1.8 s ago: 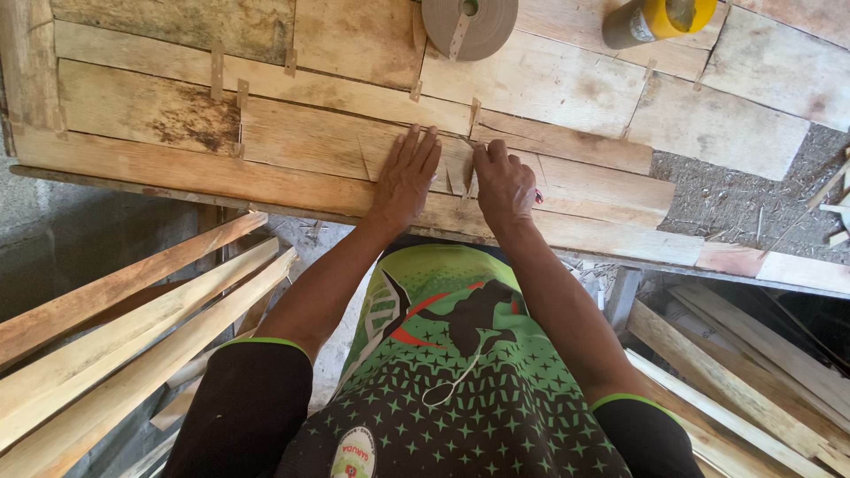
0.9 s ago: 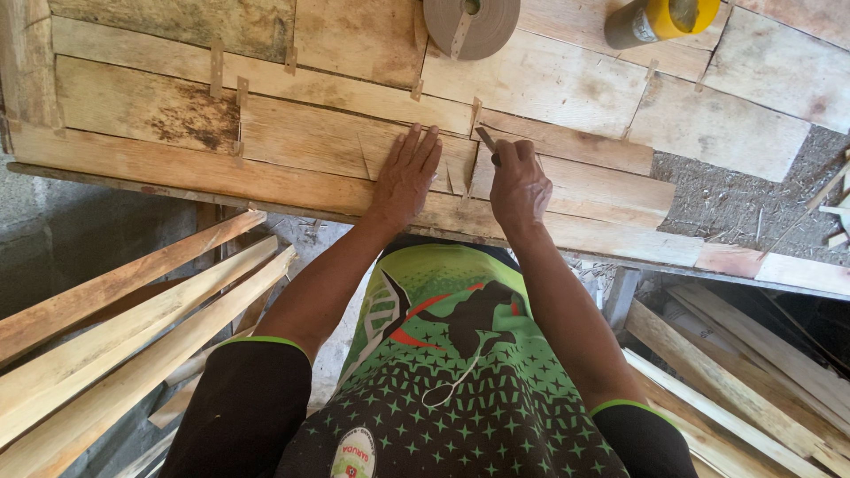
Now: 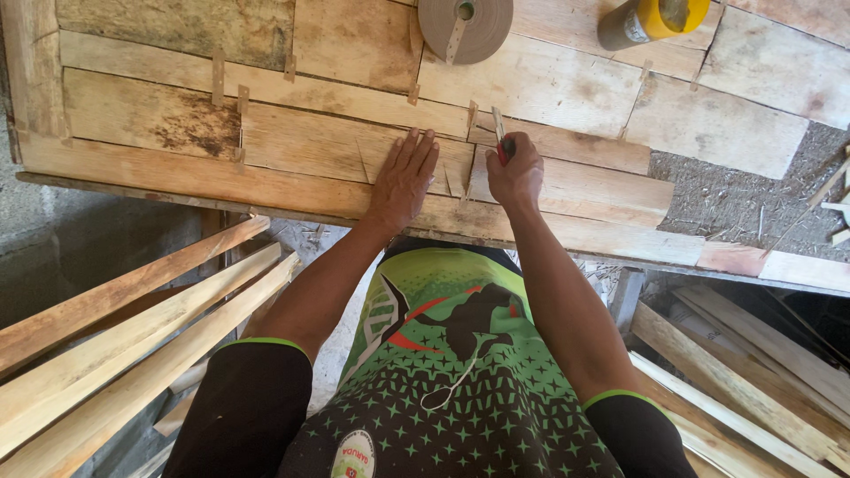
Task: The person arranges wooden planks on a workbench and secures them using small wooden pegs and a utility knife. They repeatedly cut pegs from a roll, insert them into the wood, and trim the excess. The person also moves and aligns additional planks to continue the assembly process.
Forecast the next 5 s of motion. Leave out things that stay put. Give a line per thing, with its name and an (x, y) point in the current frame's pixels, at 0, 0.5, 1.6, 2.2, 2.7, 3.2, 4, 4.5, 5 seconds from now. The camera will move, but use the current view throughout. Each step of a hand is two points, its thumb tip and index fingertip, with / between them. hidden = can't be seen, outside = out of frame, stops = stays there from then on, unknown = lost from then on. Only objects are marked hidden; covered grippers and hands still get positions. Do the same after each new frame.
red utility knife: (505, 147) (531, 162) (516, 138) (454, 39) (440, 27) (440, 26) (429, 24) stops
left hand: (433, 177)/(435, 142) (432, 176)/(434, 141) (402, 26)/(408, 26) (399, 28)/(417, 3) (408, 28)/(421, 0) (401, 30)/outside (399, 30)/(418, 1) (390, 27)/outside (390, 26)/outside
right hand: (490, 152)/(505, 145) (514, 163)/(530, 157) (499, 145)/(515, 122) (476, 64)/(462, 42) (458, 41)/(445, 22) (459, 45)/(448, 22) (443, 42)/(438, 30) (456, 34)/(445, 23) (451, 38)/(439, 19)

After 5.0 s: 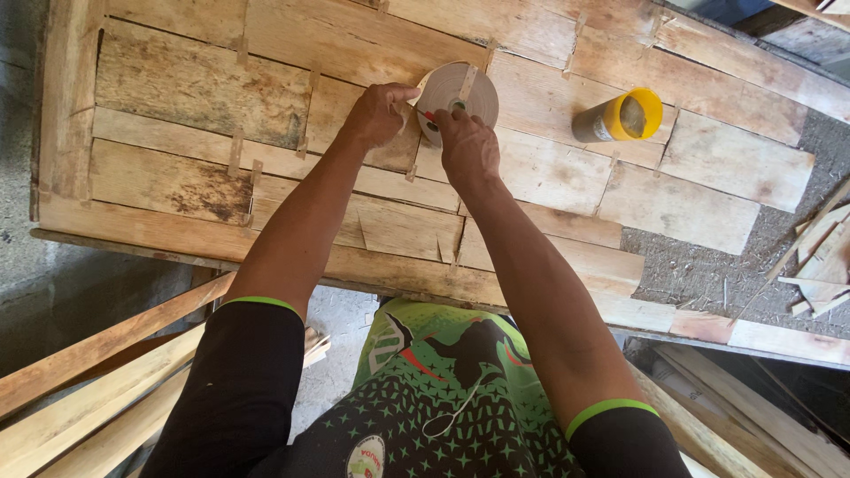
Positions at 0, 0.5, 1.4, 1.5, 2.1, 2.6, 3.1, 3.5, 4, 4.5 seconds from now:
red utility knife: (434, 119) (433, 124) (449, 144) (449, 144) (445, 146) (449, 155) (457, 164) (498, 173) (536, 158) (562, 165)
piece of brown paper tape: hidden hidden hidden hidden hidden (416, 147) (429, 150) (431, 155) (464, 198) (573, 185)
left hand: (394, 119)/(419, 90) (408, 113)/(425, 92) (413, 119)/(418, 115) (410, 120)/(419, 113) (415, 140)/(427, 122) (421, 149)/(432, 129) (433, 158)/(445, 140) (433, 157)/(443, 133) (461, 211)/(462, 177) (559, 209)/(560, 178)
right hand: (450, 135)/(439, 119) (440, 140)/(441, 129) (472, 160)/(455, 137) (472, 161)/(454, 138) (465, 161)/(448, 143) (470, 174)/(452, 153) (474, 182)/(462, 162) (510, 192)/(506, 179) (546, 168)/(552, 159) (582, 194)/(590, 185)

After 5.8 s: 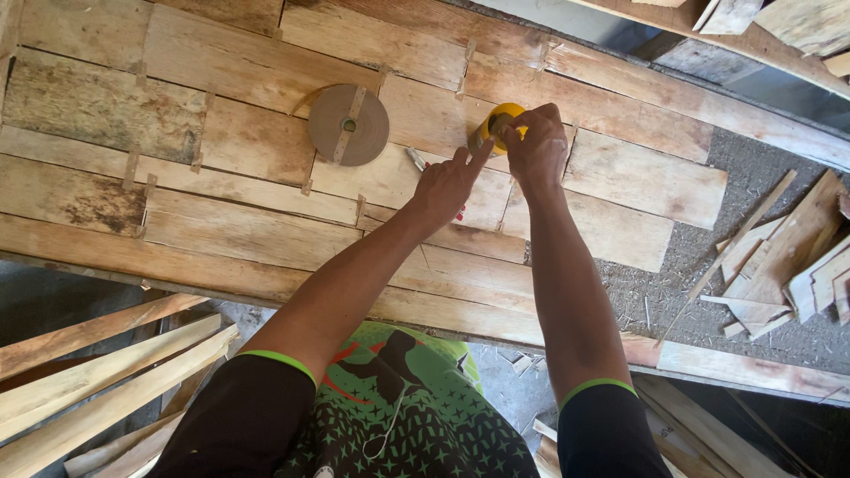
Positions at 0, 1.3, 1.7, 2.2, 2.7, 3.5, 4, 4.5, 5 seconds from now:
piece of brown paper tape: (498, 130) (500, 131) (502, 127) (506, 125) (508, 128) (521, 119) (514, 121) (463, 168) (403, 206)
left hand: (462, 188)/(488, 136) (480, 160)/(489, 141) (486, 138)/(486, 131) (475, 117)/(477, 122) (499, 113)/(504, 126) (522, 89)/(499, 133) (513, 83)/(503, 122) (427, 158)/(469, 168) (322, 232)/(343, 233)
right hand: (505, 129)/(513, 129) (512, 128)/(516, 126) (517, 123)/(516, 124) (522, 126)/(518, 126) (523, 135)/(518, 129) (494, 164)/(519, 129) (496, 160)/(523, 129) (480, 160)/(480, 163) (408, 201)/(410, 201)

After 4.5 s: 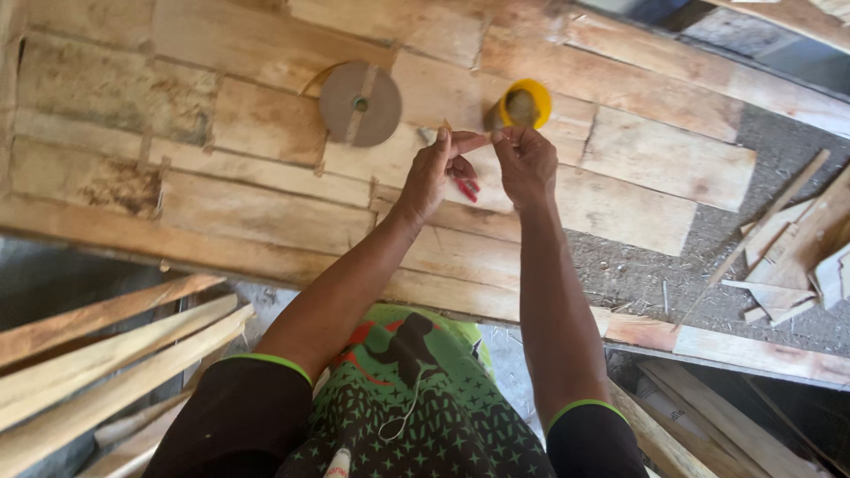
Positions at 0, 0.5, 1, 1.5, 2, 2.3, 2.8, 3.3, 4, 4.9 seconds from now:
piece of brown paper tape: (478, 141) (429, 176) (387, 192) (389, 196) (384, 197) (383, 196) (382, 195) (382, 195) (378, 196) hidden
piece of brown paper tape: hidden (336, 205) (358, 245) (371, 247) (376, 245) (378, 241) (377, 240) (378, 241) (365, 237) (403, 200)
left hand: (440, 127)/(484, 140) (331, 204)/(353, 206) (359, 246)/(341, 223) (370, 250)/(355, 224) (379, 246)/(358, 212) (380, 245)/(358, 212) (379, 245)/(356, 209) (381, 246)/(359, 212) (366, 239)/(353, 210) (396, 202)/(402, 198)
right hand: (496, 133)/(496, 136) (420, 175)/(422, 175) (370, 190)/(374, 188) (371, 193)/(377, 189) (368, 195)/(373, 193) (375, 190)/(372, 187) (367, 194)/(376, 187) (364, 190)/(375, 185) (365, 198)/(377, 189) (406, 194)/(406, 199)

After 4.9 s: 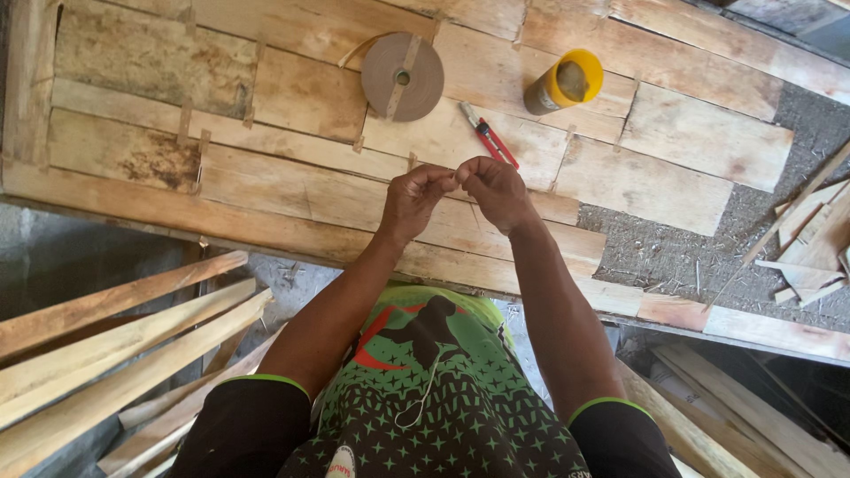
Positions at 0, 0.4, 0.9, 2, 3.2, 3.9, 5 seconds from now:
piece of brown paper tape: (456, 179) (506, 161) (570, 128) (595, 67) (621, 62) (617, 61) (588, 86)
left hand: (450, 180)/(454, 177) (503, 161)/(503, 159) (559, 127)/(568, 112) (596, 64)/(558, 47) (614, 56)/(606, 60) (605, 56)/(597, 61) (587, 80)/(583, 78)
right hand: (460, 173)/(458, 178) (511, 152)/(508, 151) (583, 128)/(559, 138) (613, 62)/(611, 69) (638, 58)/(631, 65) (639, 65)/(633, 59) (601, 80)/(603, 82)

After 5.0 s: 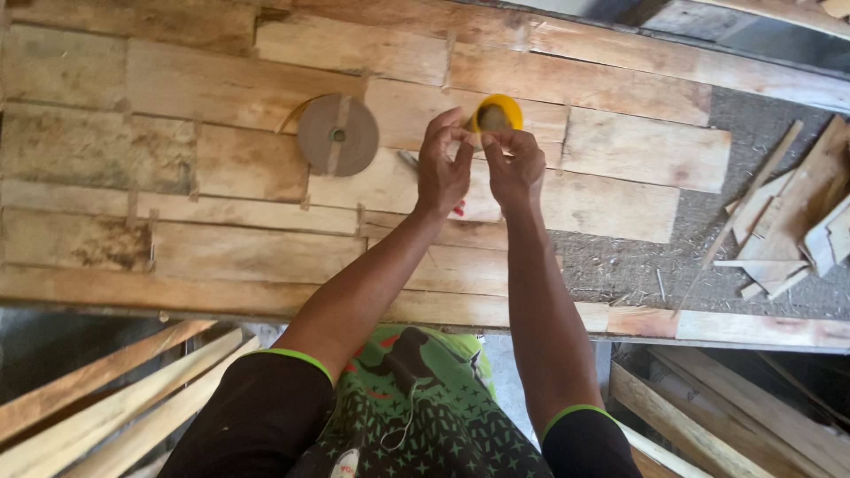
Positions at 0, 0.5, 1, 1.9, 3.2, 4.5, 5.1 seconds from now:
piece of brown paper tape: (477, 139) (386, 192) (294, 221) (274, 224) (272, 223) (271, 229) hidden
left hand: (472, 135)/(470, 134) (331, 242)/(327, 237) (292, 260)/(281, 244) (295, 260)/(286, 243) (295, 257)/(283, 241) outside (261, 304)/(228, 280)
right hand: (488, 134)/(493, 132) (392, 189)/(397, 188) (296, 218)/(303, 214) (282, 218)/(289, 215) (279, 216)/(292, 211) (309, 247)/(305, 214) (266, 196)/(262, 179)

